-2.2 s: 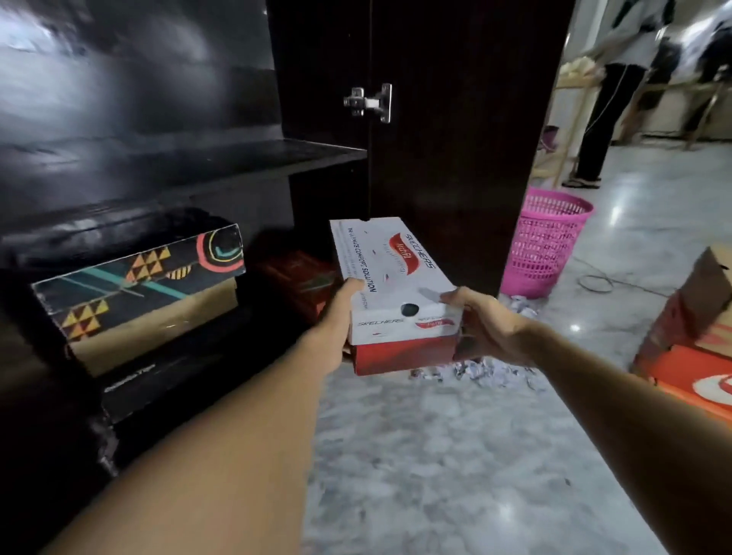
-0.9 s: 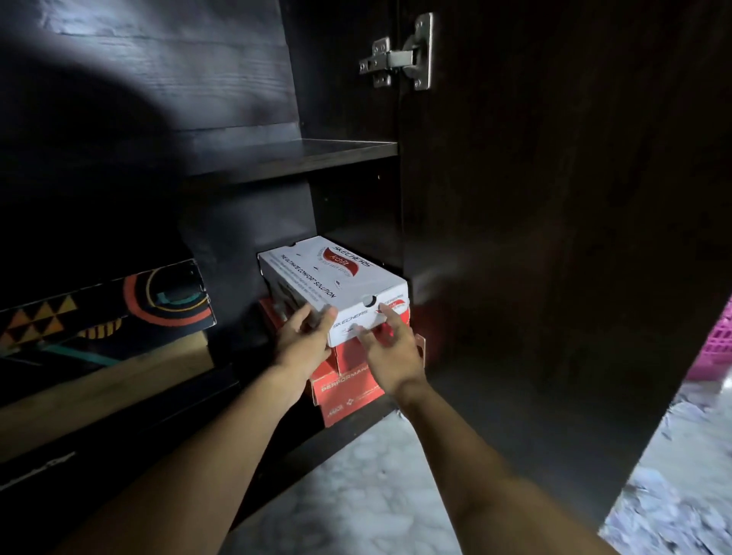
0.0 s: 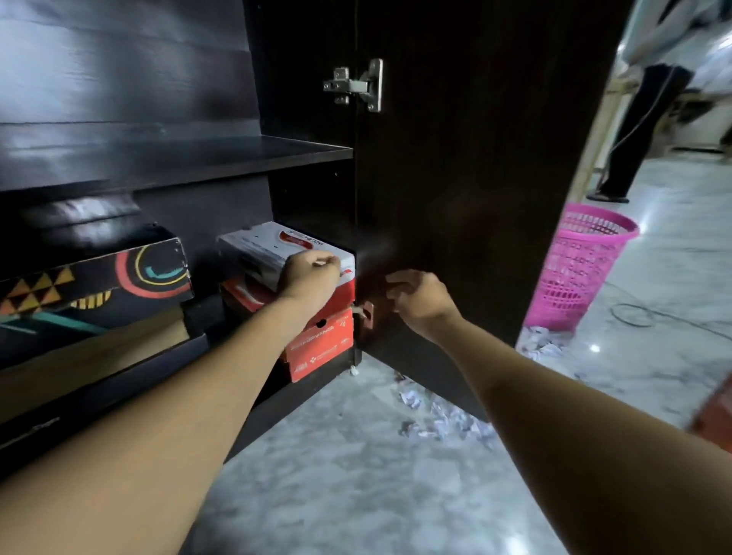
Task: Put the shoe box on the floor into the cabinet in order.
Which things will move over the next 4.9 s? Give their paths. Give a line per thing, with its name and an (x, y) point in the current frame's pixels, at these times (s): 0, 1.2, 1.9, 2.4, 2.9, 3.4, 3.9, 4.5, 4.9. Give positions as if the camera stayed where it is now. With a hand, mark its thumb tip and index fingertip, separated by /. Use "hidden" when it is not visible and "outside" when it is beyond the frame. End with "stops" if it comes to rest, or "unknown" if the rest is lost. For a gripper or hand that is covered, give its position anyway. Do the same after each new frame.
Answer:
tan and red Skechers shoe box: hidden outside outside outside outside outside outside (460, 151) outside
left hand: (333, 259)/(339, 256) outside outside/(711, 472) (720, 551)/(669, 520) outside outside outside outside/(239, 105) outside
right hand: (396, 295)/(381, 285) outside outside outside outside unknown

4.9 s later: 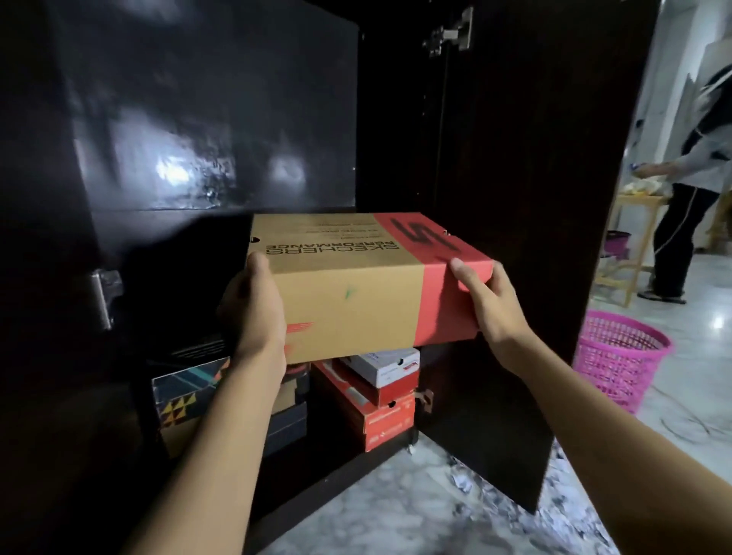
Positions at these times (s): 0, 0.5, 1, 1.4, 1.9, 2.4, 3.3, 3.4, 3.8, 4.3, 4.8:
tan and red Skechers shoe box: (366, 284) (286, 287) (231, 267) (222, 265) (232, 273) stops
red Nike shoe box: outside outside outside outside outside outside outside outside outside (580, 408) (383, 235)
left hand: (256, 253)/(284, 277) (222, 280)/(153, 283) (219, 278)/(181, 248) (209, 284)/(169, 242) (361, 346)/(361, 330) (656, 522)/(645, 504) outside outside outside (433, 345)/(440, 363) (232, 179)/(237, 218)
right hand: (455, 262)/(460, 260) (350, 261)/(357, 259) (302, 280)/(310, 255) (290, 285)/(289, 260) (407, 339)/(395, 323) outside/(715, 548) outside outside outside (678, 430)/(712, 393) (469, 226)/(489, 207)

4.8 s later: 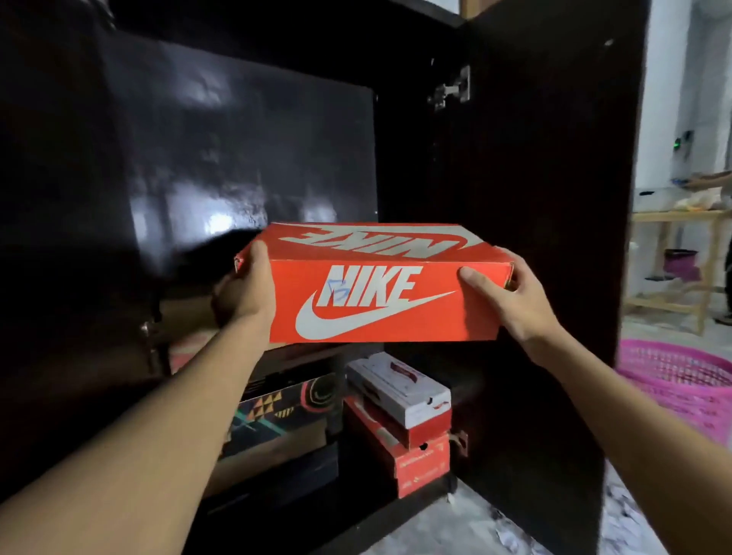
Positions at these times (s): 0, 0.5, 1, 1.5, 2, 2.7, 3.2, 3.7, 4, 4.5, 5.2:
red Nike shoe box: (375, 284) (290, 269) (249, 262) (243, 259) (252, 259) stops
orange Dr. Osha shoe box: outside outside outside outside outside outside outside outside outside outside (518, 407)
left hand: (249, 242)/(255, 272) (200, 231)/(163, 261) (225, 282)/(190, 247) (229, 283)/(192, 260) (321, 320)/(319, 319) outside outside outside outside outside (362, 346)/(365, 365)
right hand: (461, 269)/(486, 248) (352, 246)/(364, 240) (302, 267)/(335, 237) (303, 269)/(316, 259) (388, 331)/(387, 325) outside outside outside outside outside (598, 375)/(630, 333)

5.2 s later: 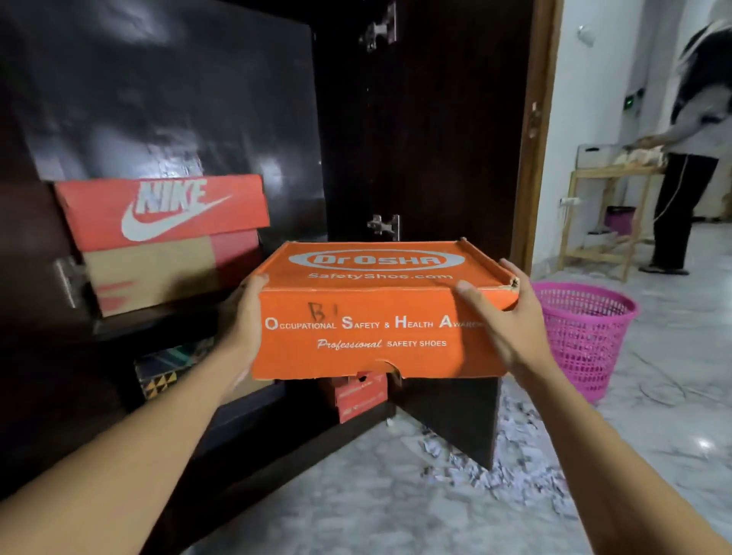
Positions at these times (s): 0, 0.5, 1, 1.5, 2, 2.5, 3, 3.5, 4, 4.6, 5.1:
orange Dr. Osha shoe box: (383, 309) (292, 164) (261, 105) (199, 120) (167, 135) (164, 136) stops
left hand: (268, 271)/(279, 291) (165, 105)/(176, 134) (114, 29)/(129, 82) (51, 25)/(18, 27) (112, 127)/(89, 84) (118, 151)/(101, 101) (228, 209)/(222, 195) (454, 355)/(458, 348) outside outside outside
right hand: (460, 286)/(500, 256) (366, 136)/(419, 111) (331, 60)/(362, 53) (261, 87)/(290, 79) (218, 134)/(245, 113) (220, 160)/(238, 128) (310, 219)/(307, 215) (510, 385)/(508, 377) outside outside outside

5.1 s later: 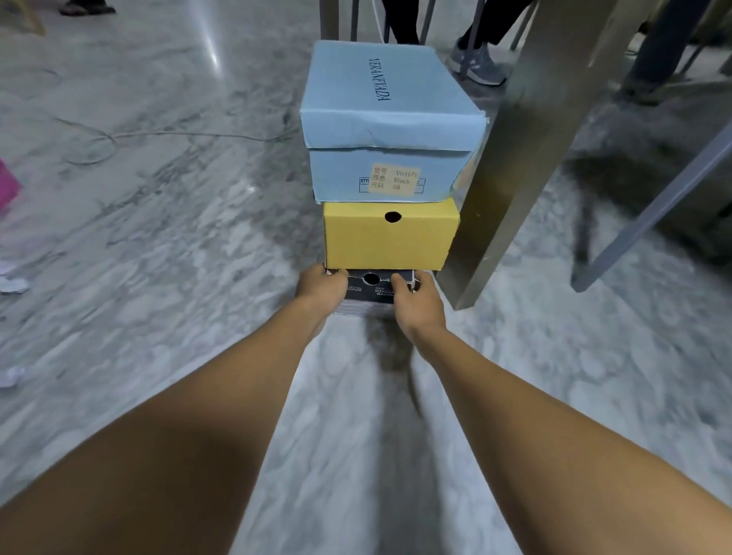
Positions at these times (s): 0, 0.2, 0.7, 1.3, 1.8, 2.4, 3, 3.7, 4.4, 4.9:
light blue Veranevada shoe box: (389, 120) (388, 123) (259, 203) outside outside hidden hidden hidden hidden hidden
yellow Lace Lynelle shoe box: (389, 235) (386, 242) (256, 411) outside hidden hidden hidden hidden hidden hidden
black shoe box: (369, 292) (369, 300) (276, 435) outside outside stops
left hand: (342, 272)/(346, 273) (336, 282)/(341, 282) (225, 422)/(228, 409) outside unknown
right hand: (398, 273)/(403, 276) (397, 281)/(403, 284) (305, 420)/(317, 415) outside outside/(76, 408) unknown

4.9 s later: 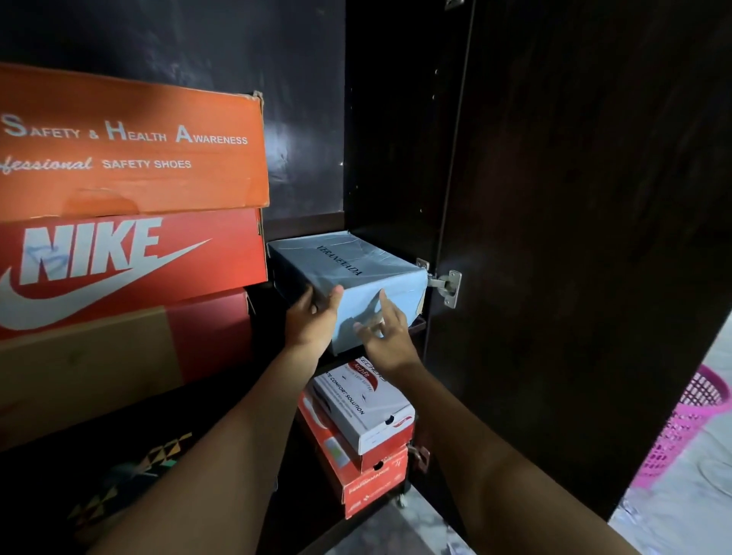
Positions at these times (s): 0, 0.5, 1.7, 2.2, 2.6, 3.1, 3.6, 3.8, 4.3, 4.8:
light blue Veranevada shoe box: (349, 284) (334, 281) stops
yellow Lace Lynelle shoe box: hidden hidden outside outside outside hidden (447, 282) (408, 275) (373, 229) (365, 219)
left hand: (340, 288)/(327, 288) (424, 382)/(394, 367) outside outside outside (447, 549)/(421, 482) (387, 244)/(376, 268) (379, 234)/(356, 266) (377, 238)/(348, 213) (366, 231)/(338, 205)
right hand: (359, 324)/(381, 289) (503, 441)/(496, 422) outside outside outside (566, 553)/(587, 478) (523, 287)/(550, 255) (472, 266)/(502, 236) (408, 258)/(429, 230) (406, 268)/(409, 238)

